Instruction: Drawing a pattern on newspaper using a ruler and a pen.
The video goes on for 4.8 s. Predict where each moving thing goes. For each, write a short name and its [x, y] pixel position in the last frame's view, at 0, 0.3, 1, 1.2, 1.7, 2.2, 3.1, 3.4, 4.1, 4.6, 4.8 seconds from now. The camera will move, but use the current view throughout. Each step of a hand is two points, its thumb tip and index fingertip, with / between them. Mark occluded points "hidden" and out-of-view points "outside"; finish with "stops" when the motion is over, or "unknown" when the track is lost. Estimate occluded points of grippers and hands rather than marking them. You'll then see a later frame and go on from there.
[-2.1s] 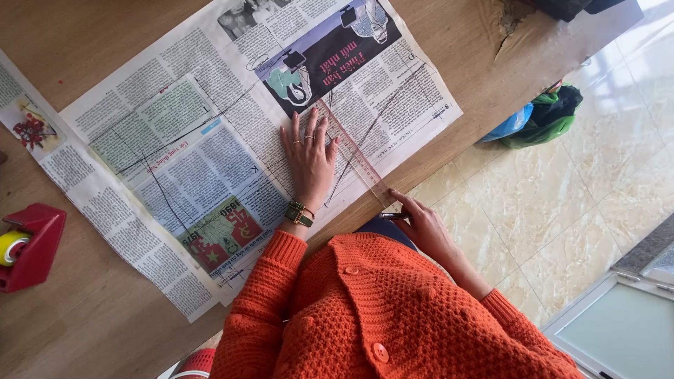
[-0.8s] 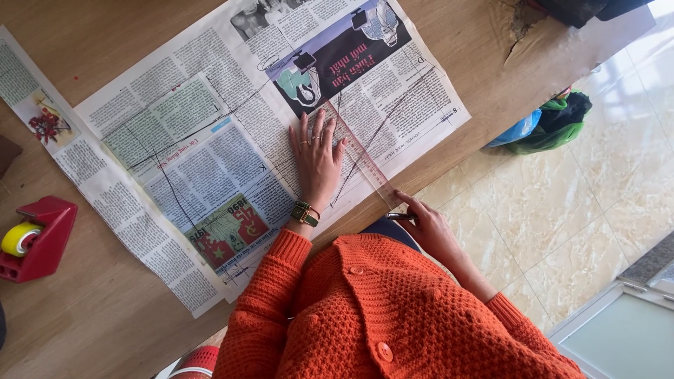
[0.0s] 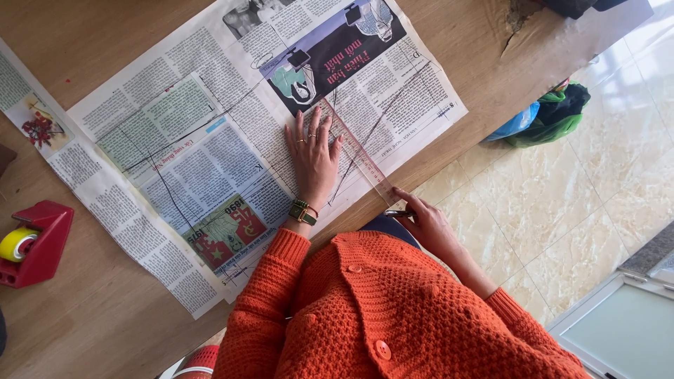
long clear ruler with red markings: [374, 177] [373, 178] [373, 177] [372, 176] [373, 177] [373, 177] [372, 177] [373, 177] [373, 176] [377, 175] [405, 160]
black and silver pen: [399, 213] [398, 213] [398, 213] [397, 213] [399, 213] [399, 213] [399, 213] [400, 213] [399, 212] [401, 210] [427, 192]
right hand: [395, 219]/[394, 193] [396, 218]/[395, 192] [395, 219]/[394, 192] [395, 219]/[394, 192] [394, 219]/[393, 191] [393, 219]/[392, 191] [393, 218]/[391, 190] [393, 219]/[392, 191] [393, 218]/[392, 190] [392, 216]/[394, 186] [413, 194]/[419, 167]

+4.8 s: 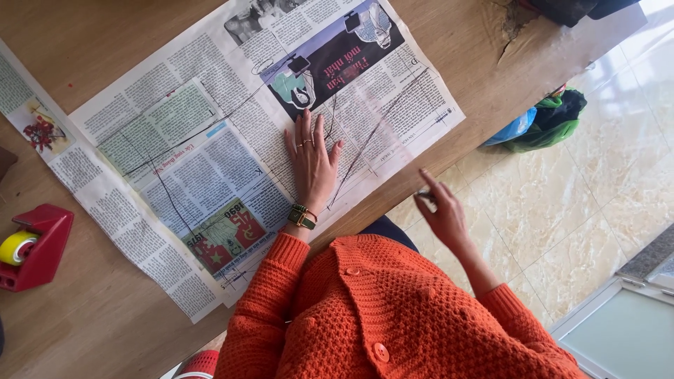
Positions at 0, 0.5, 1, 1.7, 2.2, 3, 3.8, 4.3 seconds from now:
long clear ruler with red markings: [404, 164] [432, 147] [423, 149] [416, 154] [410, 156] [472, 161] [483, 166] [483, 167]
black and silver pen: [425, 196] [447, 180] [440, 184] [433, 187] [428, 190] [490, 190] [496, 184] [497, 187]
right hand: [412, 197]/[418, 171] [435, 183]/[444, 156] [428, 185]/[435, 160] [420, 190]/[426, 163] [416, 193]/[421, 167] [474, 186]/[482, 169] [478, 183]/[483, 162] [478, 183]/[485, 164]

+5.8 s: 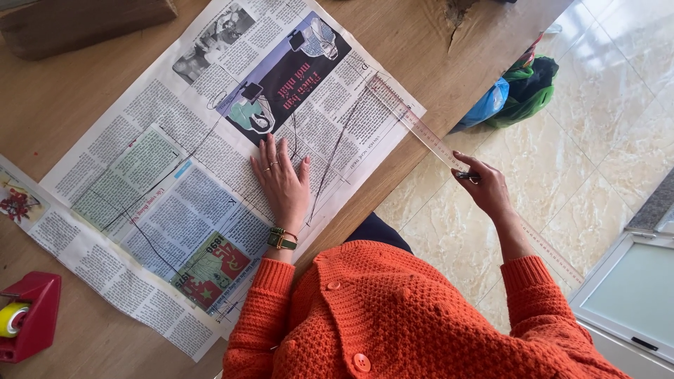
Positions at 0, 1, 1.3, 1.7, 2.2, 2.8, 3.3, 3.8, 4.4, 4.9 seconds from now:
long clear ruler with red markings: [452, 158] [452, 158] [451, 158] [451, 158] [451, 160] [450, 160] [449, 159] [448, 155] [441, 136] [516, 111]
black and silver pen: [468, 176] [468, 176] [467, 176] [467, 175] [467, 175] [466, 175] [465, 175] [465, 174] [465, 158] hidden
left hand: [307, 157]/[284, 139] [308, 158]/[284, 139] [308, 158]/[284, 138] [308, 158]/[284, 139] [308, 157]/[283, 138] [307, 157]/[283, 139] [307, 157]/[283, 138] [308, 156]/[284, 139] [307, 156]/[283, 138] [354, 181]/[342, 153]
right hand: [451, 176]/[453, 156] [450, 177]/[452, 156] [449, 176]/[452, 155] [449, 176]/[451, 156] [449, 176]/[451, 156] [449, 176]/[451, 156] [448, 177]/[450, 156] [450, 175]/[453, 155] [448, 153]/[439, 158] [613, 47]/[611, 66]

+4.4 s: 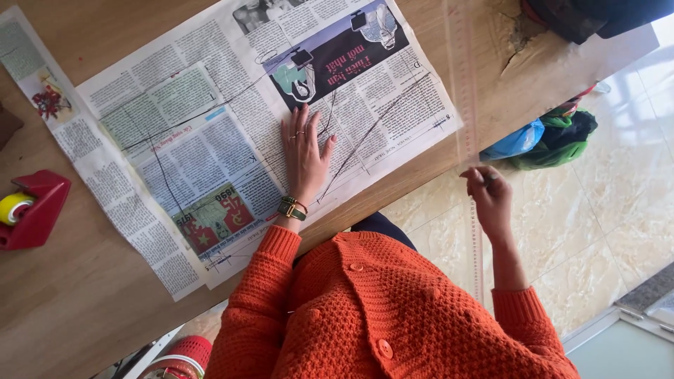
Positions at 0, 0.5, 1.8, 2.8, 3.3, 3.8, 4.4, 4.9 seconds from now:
long clear ruler with red markings: [471, 153] [553, 147] [328, 195] [326, 183] stops
black and silver pen: [488, 180] hidden [413, 165] [400, 120] [403, 113] stops
left hand: [336, 135]/[317, 111] [379, 167]/[374, 138] [277, 222]/[264, 229] [280, 231]/[264, 236] stops
right hand: [473, 170]/[462, 174] [669, 108]/[662, 126] [419, 172]/[422, 143] [407, 130]/[412, 91] [403, 117]/[405, 89] stops

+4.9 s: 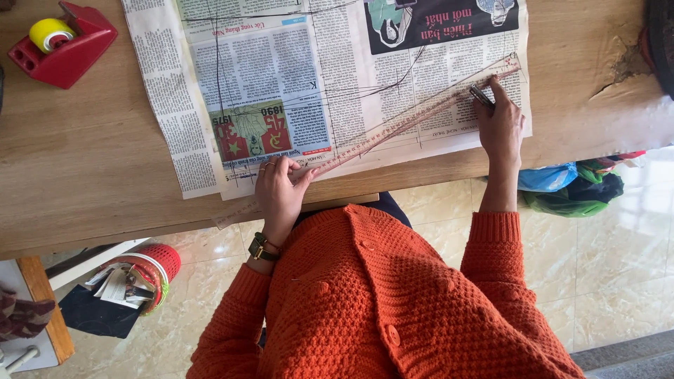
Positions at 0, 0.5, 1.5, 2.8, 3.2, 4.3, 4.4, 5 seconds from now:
long clear ruler with red markings: [371, 140] [370, 141] [369, 140] [369, 141] [362, 133] [351, 117] stops
left hand: [315, 172]/[296, 173] [315, 173]/[296, 172] [315, 172]/[296, 171] [316, 173]/[295, 172] [309, 157]/[289, 150] [198, 167]/[190, 168] [182, 172]/[176, 175] [185, 174]/[144, 175]

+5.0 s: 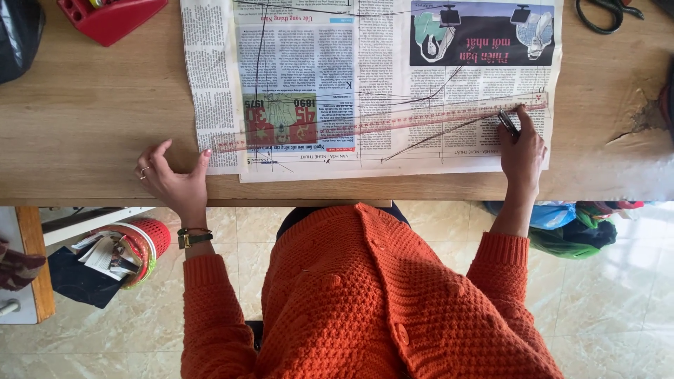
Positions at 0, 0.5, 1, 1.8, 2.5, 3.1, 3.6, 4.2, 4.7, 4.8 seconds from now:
black and silver pen: [509, 125] [510, 125] [510, 125] [510, 126] [509, 126] [509, 126] [508, 125] [498, 131] [475, 153] [476, 152]
left hand: [209, 150]/[170, 143] [215, 151]/[174, 143] [211, 151]/[172, 142] [210, 151]/[171, 143] [211, 151]/[173, 143] [211, 150]/[173, 144] [211, 150]/[173, 144] [233, 140]/[209, 129] [328, 137]/[313, 119] [328, 138]/[312, 121]
right hand: [502, 125]/[522, 107] [504, 126]/[523, 109] [501, 127]/[521, 108] [500, 125]/[527, 105] [501, 126]/[528, 106] [502, 125]/[529, 105] [500, 125]/[527, 105] [488, 137]/[519, 112] [467, 156]/[484, 137] [466, 156]/[485, 136]

